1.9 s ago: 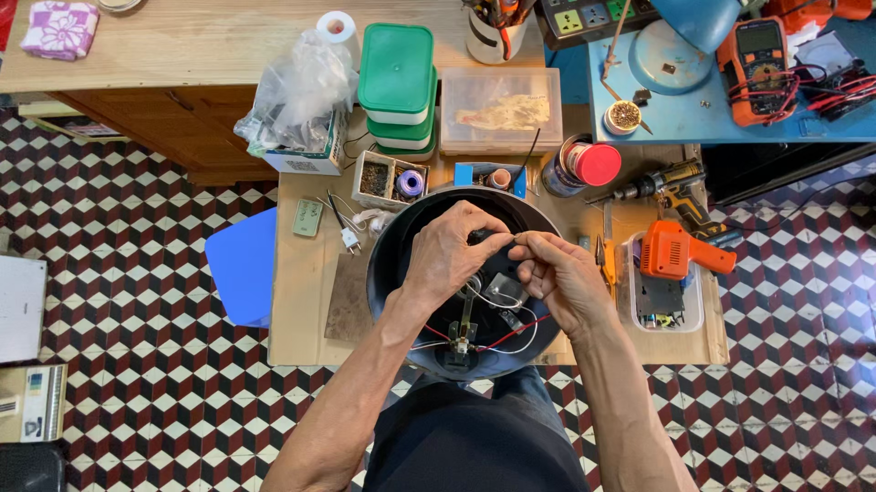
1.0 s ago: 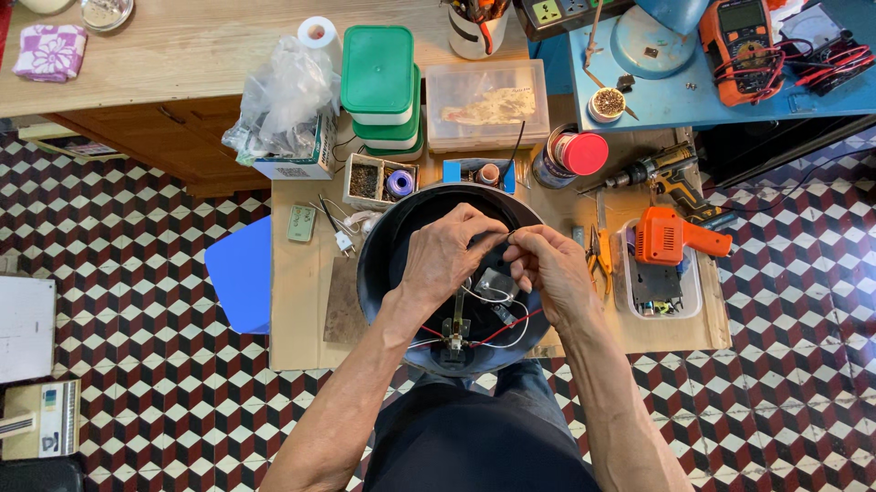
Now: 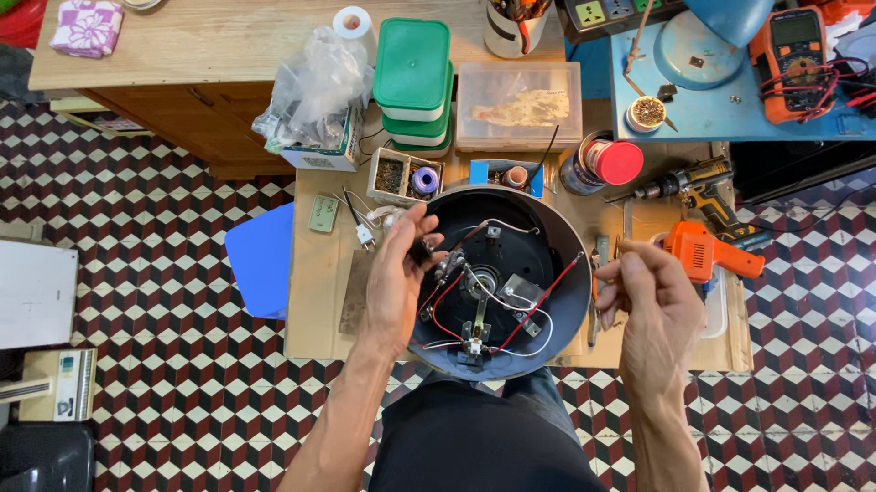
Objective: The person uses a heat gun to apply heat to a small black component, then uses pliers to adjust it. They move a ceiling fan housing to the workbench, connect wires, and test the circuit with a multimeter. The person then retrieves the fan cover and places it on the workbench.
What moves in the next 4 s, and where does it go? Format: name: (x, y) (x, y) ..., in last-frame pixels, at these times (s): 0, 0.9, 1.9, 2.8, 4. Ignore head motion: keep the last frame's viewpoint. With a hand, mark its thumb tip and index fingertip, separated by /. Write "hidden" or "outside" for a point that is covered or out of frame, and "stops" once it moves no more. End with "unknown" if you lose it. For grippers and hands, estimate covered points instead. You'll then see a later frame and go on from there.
small black plastic component: (422, 253) (522, 329) hidden hidden hidden
beige sleeved wire: (504, 224) (505, 222) (510, 221) (489, 205) (480, 211)
left hand: (403, 225)/(423, 206) (463, 241)/(457, 231) (478, 234)/(471, 228) (469, 234)/(467, 229) (456, 248)/(450, 242)
right hand: (635, 259)/(621, 247) (546, 309)/(511, 309) (518, 236)/(527, 218) (510, 176)/(509, 169) (503, 177)/(504, 173)

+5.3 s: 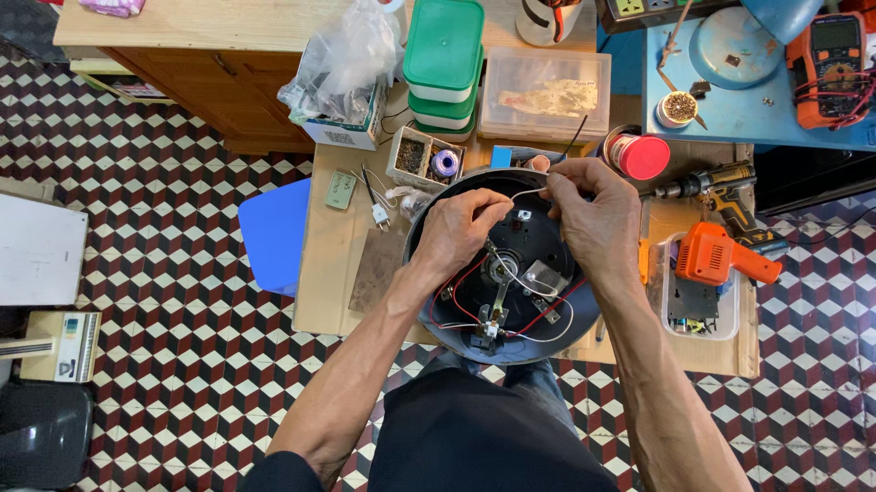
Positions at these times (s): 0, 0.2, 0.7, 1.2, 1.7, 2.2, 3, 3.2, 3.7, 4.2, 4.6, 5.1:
small black plastic component: hidden hidden (679, 220) (647, 360) (629, 327) (680, 285) (717, 260) (775, 205) (755, 147) (738, 96) (732, 89) (732, 89)
left hand: (505, 207)/(507, 201) (506, 206)/(506, 203) (500, 210)/(499, 201) (364, 215)/(383, 210) (402, 279)/(399, 257) (601, 317)/(607, 297) (751, 262)/(744, 245) (792, 205)/(787, 188) (768, 104)/(773, 90) (742, 136)/(773, 103) (786, 177)/(785, 140) outside/(868, 141)
right hand: (554, 179)/(551, 176) (553, 181)/(548, 178) (705, 167)/(679, 170) (670, 324)/(642, 326) (647, 303)/(624, 303) (715, 282)/(681, 271) (753, 266)/(736, 256) (809, 247)/(789, 241) outside outside (863, 127)/outside outside

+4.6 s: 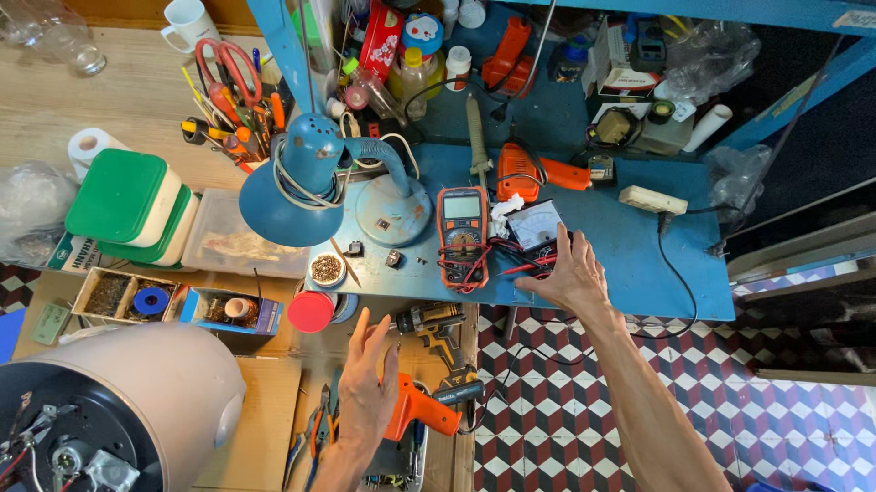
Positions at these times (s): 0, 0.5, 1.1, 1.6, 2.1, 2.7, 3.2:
black analog multimeter: (542, 236) (567, 238) (472, 344) outside outside outside outside
red test probe with lead: (527, 267) (556, 267) hidden hidden outside outside outside
left hand: (391, 351)/(384, 317) (441, 359)/(434, 326) (475, 360)/(467, 352) outside/(256, 472) outside outside outside
right hand: (515, 286)/(566, 223) (548, 278)/(601, 223) (498, 405)/(549, 309) (358, 450)/(339, 407) outside outside outside

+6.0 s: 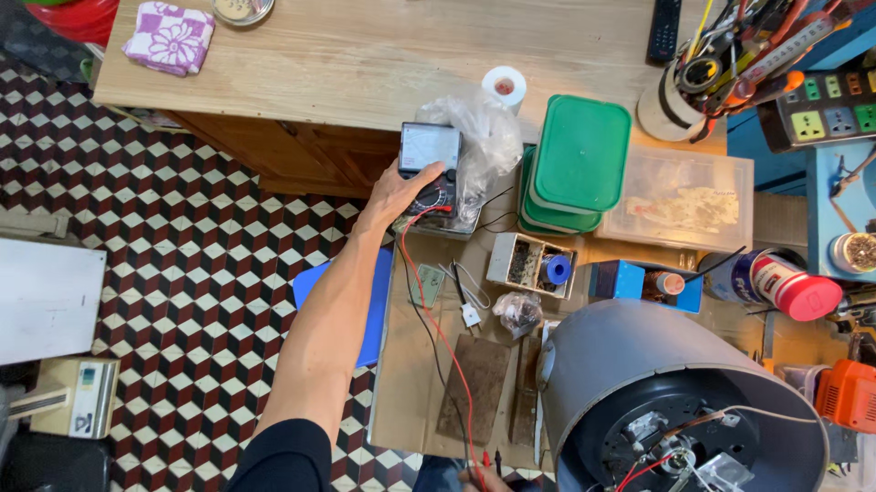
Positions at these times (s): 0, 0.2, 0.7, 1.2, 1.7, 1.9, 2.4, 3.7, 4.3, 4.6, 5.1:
black analog multimeter: (428, 169) (427, 183) (443, 217) (440, 209) stops
red test probe with lead: (483, 467) (486, 480) (491, 487) (486, 486) (544, 489) outside outside outside outside outside (569, 486)
black test probe with lead: (498, 466) (494, 463) (500, 464) (508, 466) (522, 470) outside outside outside outside (589, 490) (512, 457)
left hand: (455, 157)/(433, 137) (451, 183)/(434, 167) (465, 222)/(433, 192) (434, 318)/(433, 320) outside outside outside outside outside/(624, 488) (581, 481)/(585, 454) (461, 327)/(459, 312)
right hand: (475, 481)/(473, 469) (471, 482)/(469, 470) (474, 488)/(475, 477) outside/(478, 470) outside outside outside outside (647, 491)/(623, 456) (627, 483)/(602, 450) (575, 466)/(550, 437)

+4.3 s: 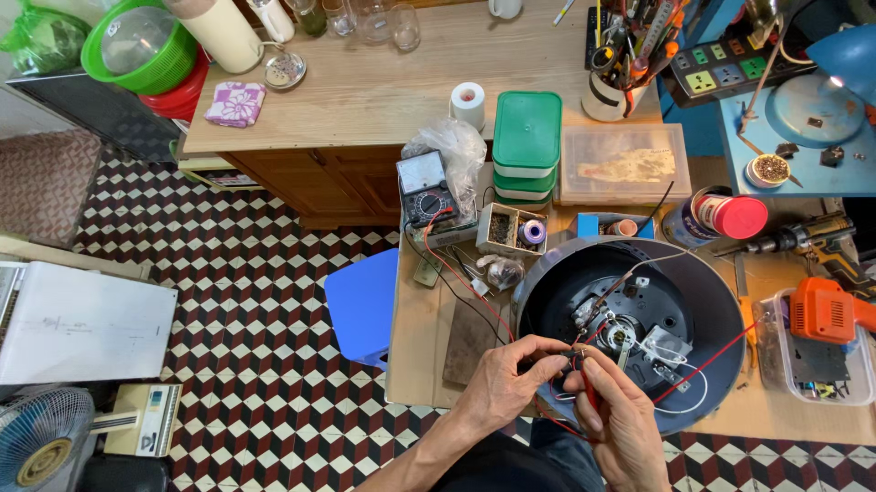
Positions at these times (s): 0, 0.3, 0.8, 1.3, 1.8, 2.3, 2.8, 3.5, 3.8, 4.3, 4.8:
red test probe with lead: (590, 391) (573, 383) (532, 368) (541, 379) (528, 397) (536, 397) (569, 391) (584, 401) (581, 397) (573, 389) (586, 392)
black test probe with lead: (550, 357) (538, 354) (485, 352) (481, 357) (475, 364) (486, 359) (517, 340) (535, 354) (530, 350) (520, 341) (513, 324)
left hand: (558, 361)/(566, 349) (527, 341)/(536, 333) (438, 258)/(439, 252) (433, 204)/(428, 193) (438, 208)/(439, 206) (459, 217)/(460, 209) (541, 334)/(556, 338) (554, 360)/(573, 349) (549, 355)/(567, 338) (537, 345)/(552, 315) (530, 324)/(546, 320)
right hand: (595, 364)/(578, 347) (577, 359)/(560, 343) (533, 348)/(516, 337) (529, 349)/(510, 342) (525, 366)/(509, 354) (538, 368)/(523, 351) (580, 370)/(566, 349) (598, 384)/(585, 364) (593, 379)/(582, 358) (584, 366)/(572, 347) (598, 367)/(587, 353)

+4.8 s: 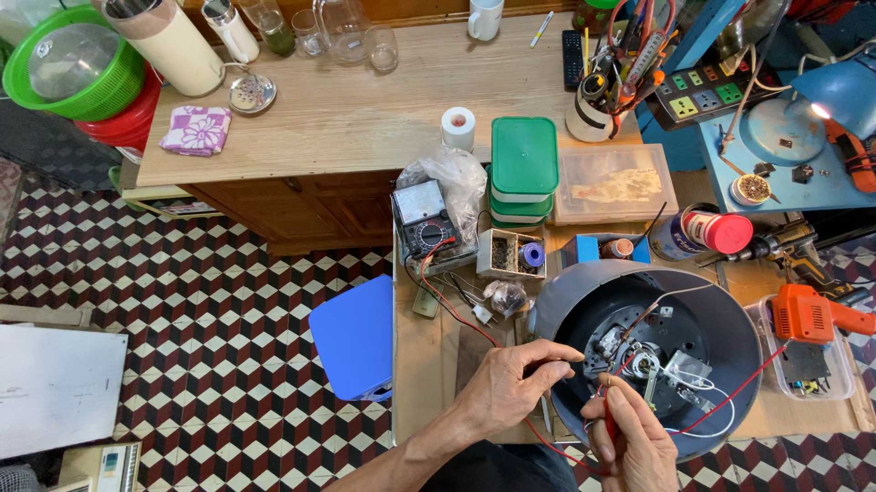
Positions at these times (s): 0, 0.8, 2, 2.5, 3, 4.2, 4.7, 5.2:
red test probe with lead: (609, 421) (606, 420) (653, 444) (809, 449) (721, 346) stops
black test probe with lead: (543, 365) (542, 367) (532, 379) (618, 321) (587, 355) (580, 370) (575, 384) (576, 382)
beige sleeved wire: (673, 292) (673, 292) (673, 292) (673, 292) (673, 292) (682, 319) stops
left hand: (563, 365)/(576, 357) (562, 370)/(575, 363) (563, 377)/(574, 366) (651, 329)/(651, 320) (620, 361)/(617, 351) (599, 381)/(598, 372) stops
right hand: (619, 394)/(604, 379) (615, 395)/(600, 380) (686, 427)/(661, 399) (844, 429)/(827, 403) (732, 317)/(721, 296) (735, 332)/(723, 313) stops

